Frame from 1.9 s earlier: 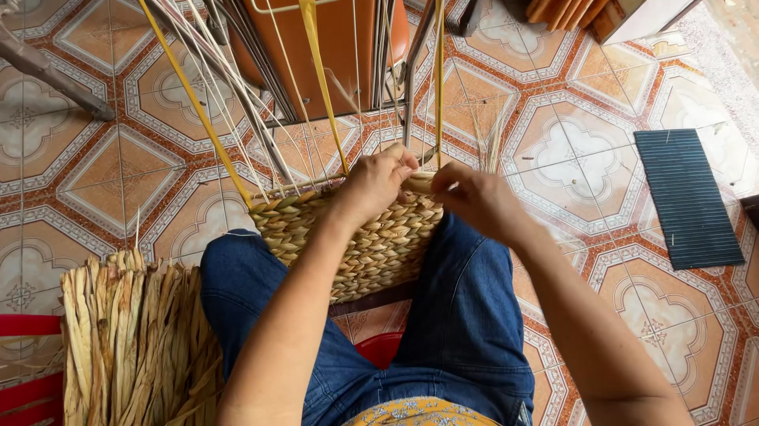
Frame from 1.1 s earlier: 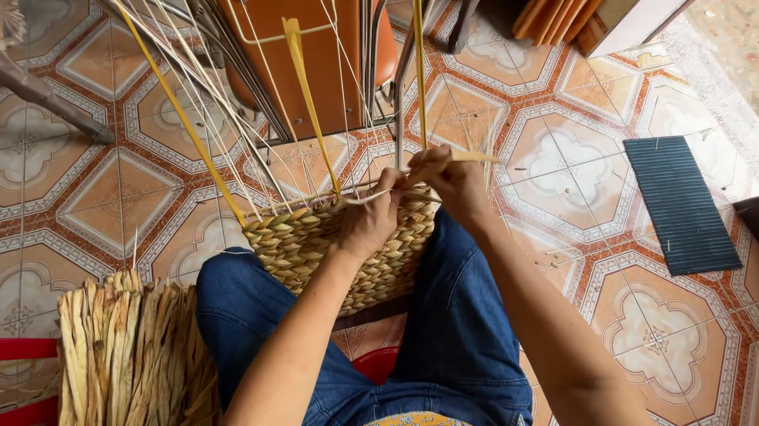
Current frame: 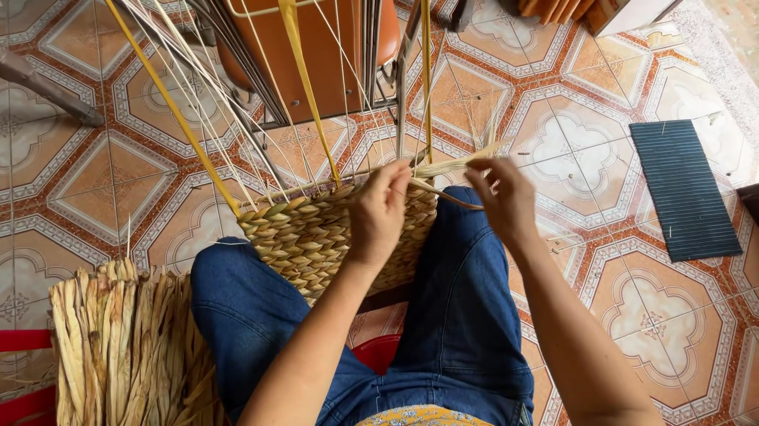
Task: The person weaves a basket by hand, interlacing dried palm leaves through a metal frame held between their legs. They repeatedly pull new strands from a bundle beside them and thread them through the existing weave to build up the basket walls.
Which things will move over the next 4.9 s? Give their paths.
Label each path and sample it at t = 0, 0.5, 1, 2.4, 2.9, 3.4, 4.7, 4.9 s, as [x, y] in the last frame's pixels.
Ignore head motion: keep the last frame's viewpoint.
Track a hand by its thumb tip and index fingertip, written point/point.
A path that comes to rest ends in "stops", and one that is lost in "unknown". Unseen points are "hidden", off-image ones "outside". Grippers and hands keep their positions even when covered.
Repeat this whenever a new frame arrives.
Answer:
long tan dried leaf strand: [457, 164] [467, 178] [486, 185] [433, 184] [431, 185] [434, 184] [459, 283] [479, 256]
greenish-tan dried leaf strand: [448, 196] [522, 170] [457, 243] [447, 176] [443, 177] [439, 157] hidden hidden
left hand: [408, 174]/[407, 166] [437, 187]/[429, 183] [423, 199]/[422, 193] [421, 194]/[422, 179] [429, 200]/[417, 181] [418, 194]/[406, 164] [455, 222]/[452, 184] [411, 186]/[422, 165]
right hand: [470, 169]/[474, 163] [529, 171]/[527, 166] [464, 260]/[473, 261] [432, 184]/[425, 181] [424, 176]/[408, 166] [457, 142]/[449, 144] [429, 160]/[430, 150] [427, 165]/[420, 165]

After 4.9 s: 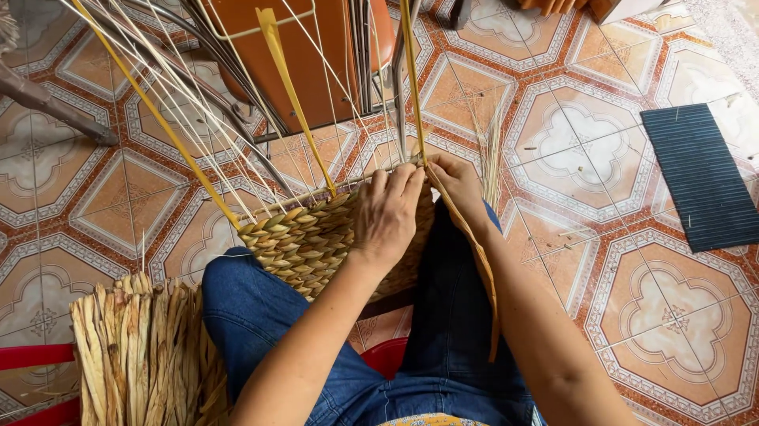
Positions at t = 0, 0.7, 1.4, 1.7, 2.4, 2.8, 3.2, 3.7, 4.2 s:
long tan dried leaf strand: [480, 254] [481, 248] [488, 241] [483, 252] [504, 236] [508, 234] [510, 238] [517, 233] [475, 254]
greenish-tan dried leaf strand: hidden [401, 163] [370, 170] [349, 151] [356, 146] [383, 139] [424, 193] [408, 237] [378, 277]
left hand: [407, 188]/[416, 166] [393, 189]/[402, 166] [402, 193]/[407, 176] [412, 183]/[410, 168] [419, 170]/[411, 174] [442, 183]/[427, 188] [430, 219]/[412, 218] [417, 281]/[393, 278] [391, 219]/[397, 200]
right hand: [423, 166]/[416, 166] [427, 173]/[413, 167] [429, 174]/[421, 171] [422, 183]/[412, 173] [425, 175]/[419, 166] [425, 173]/[417, 166] [426, 179]/[421, 167] [427, 186]/[423, 171] [426, 171]/[423, 163]

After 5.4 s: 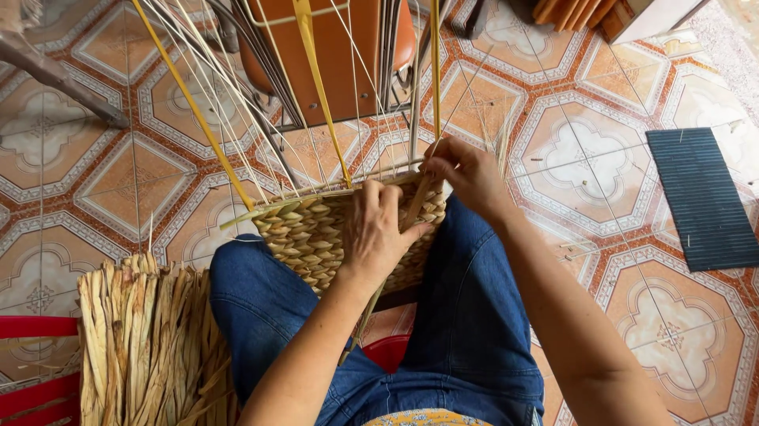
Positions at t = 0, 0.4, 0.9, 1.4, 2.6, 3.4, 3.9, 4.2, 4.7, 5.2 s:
long tan dried leaf strand: [403, 231] [353, 199] [329, 182] [323, 178] [295, 228] [298, 226] [298, 226] [299, 219] [293, 222] [424, 121]
greenish-tan dried leaf strand: [314, 198] [394, 195] [332, 242] [337, 206] [375, 232] [375, 232] [375, 232] [338, 235] [278, 240] [291, 249]
left hand: [424, 223]/[397, 196] [390, 211]/[374, 200] [398, 189]/[397, 173] [374, 198]/[405, 189] [388, 174]/[379, 157] [398, 144]/[399, 144] [387, 143]/[389, 134] [421, 206]/[390, 176] [395, 187]/[374, 185] [386, 158]/[388, 160]
right hand: [434, 157]/[434, 154] [409, 179]/[407, 169] [414, 169]/[418, 160] [406, 167]/[406, 161] [421, 134]/[409, 94] [408, 113]/[402, 110] outside [473, 149]/[464, 133] [391, 174]/[393, 164] [406, 165]/[405, 161]

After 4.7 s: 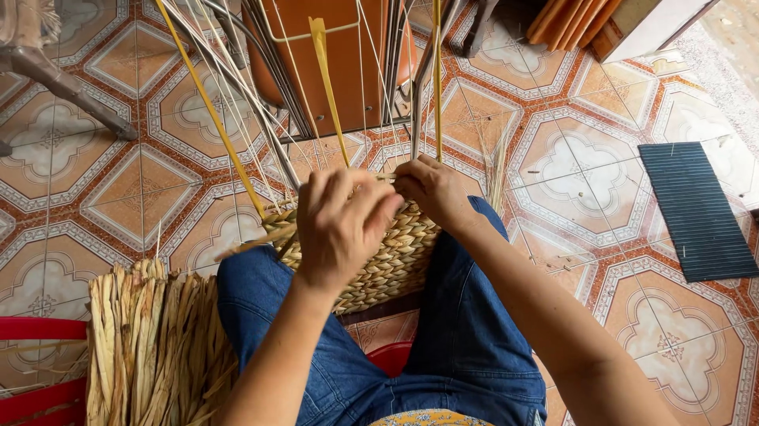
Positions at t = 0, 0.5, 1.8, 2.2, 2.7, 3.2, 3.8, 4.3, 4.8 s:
long tan dried leaf strand: [302, 228] [430, 132] [349, 184] [300, 227] [403, 274] [348, 210] [332, 140] [339, 189] [300, 268]
greenish-tan dried leaf strand: [288, 245] [302, 254] [389, 195] [394, 106] [299, 209] [295, 220] [278, 225] [376, 219] [295, 208]
left hand: [403, 195]/[384, 192] [393, 167]/[394, 170] [383, 197]/[369, 192] [379, 184]/[375, 171] [392, 205]/[393, 192] [374, 222]/[364, 203] [374, 195]/[365, 194] [383, 203]/[383, 198] [373, 223]/[357, 186]
right hand: [397, 183]/[399, 173] [412, 175]/[411, 170] [391, 181]/[393, 175] [396, 177]/[397, 171] [391, 183]/[388, 176] [390, 176]/[392, 173] [377, 185]/[380, 179] [375, 179]/[373, 176] [375, 181]/[383, 179]

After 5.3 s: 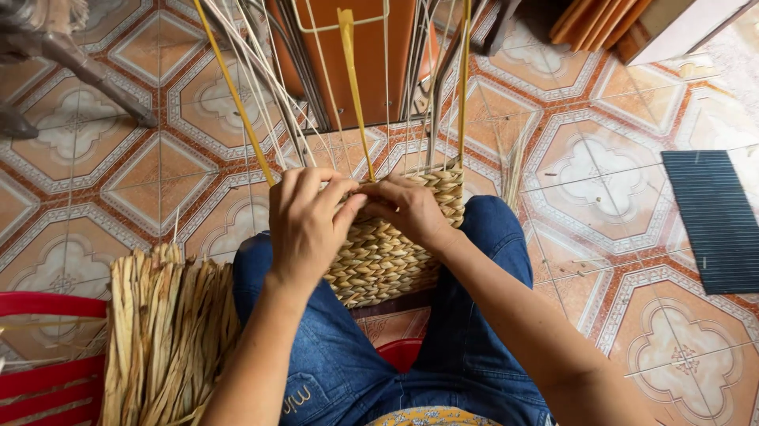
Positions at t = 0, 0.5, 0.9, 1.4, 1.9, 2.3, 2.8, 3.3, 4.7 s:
woven basket on metal frame: [374, 237] [372, 236] [368, 236] [365, 237] [360, 241] [358, 242] [359, 243] [361, 242] [366, 238]
long tan dried leaf strand: [359, 187] [412, 145] [392, 189] [379, 183] [365, 197] [386, 190] [392, 188] [378, 149] [367, 178]
greenish-tan dried leaf strand: [330, 200] [347, 202] [362, 199] [349, 206] hidden hidden hidden hidden [368, 238]
left hand: [364, 195]/[350, 184] [363, 203]/[358, 199] [374, 214]/[367, 206] [369, 217]/[360, 194] [367, 218]/[365, 188] [365, 217]/[361, 187] [363, 217]/[358, 191] [368, 221]/[364, 192] [361, 199]/[349, 188]
right hand: [368, 210]/[363, 185] [389, 176]/[386, 172] [403, 190]/[414, 198] [378, 184]/[399, 195] [358, 134]/[360, 129] [385, 135]/[386, 147] [378, 178]/[364, 175] [371, 98]/[368, 96] [373, 187]/[365, 186]

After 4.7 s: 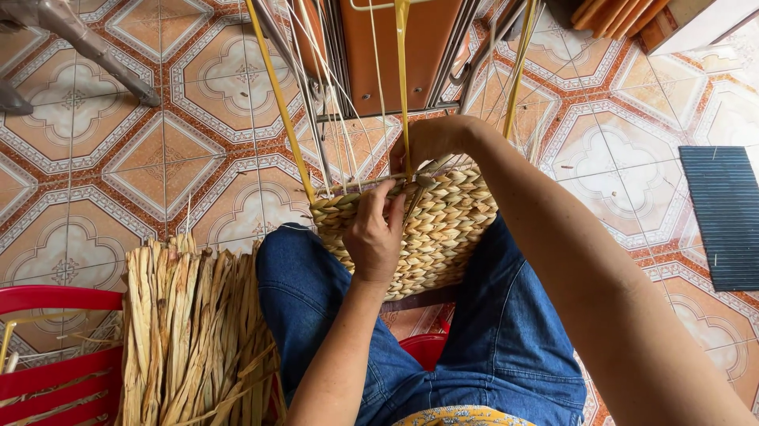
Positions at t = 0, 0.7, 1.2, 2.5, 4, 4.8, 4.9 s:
long tan dried leaf strand: [398, 172] [400, 216] [477, 198] [351, 223] [369, 222] [376, 93] [382, 185]
greenish-tan dried leaf strand: [412, 204] [412, 204] [412, 204] [412, 204] [347, 199] [352, 194] [349, 187]
left hand: [401, 194]/[390, 182] [403, 246]/[397, 248] [420, 253]/[421, 247] [369, 226]/[378, 238] [350, 200]/[345, 203] [356, 203]/[351, 193] [367, 195]/[355, 184]
right hand: [405, 181]/[395, 179] [443, 175]/[441, 169] [450, 201]/[447, 196] [461, 200]/[449, 178] [387, 194]/[389, 182] [371, 202]/[371, 186] [376, 190]/[377, 178]

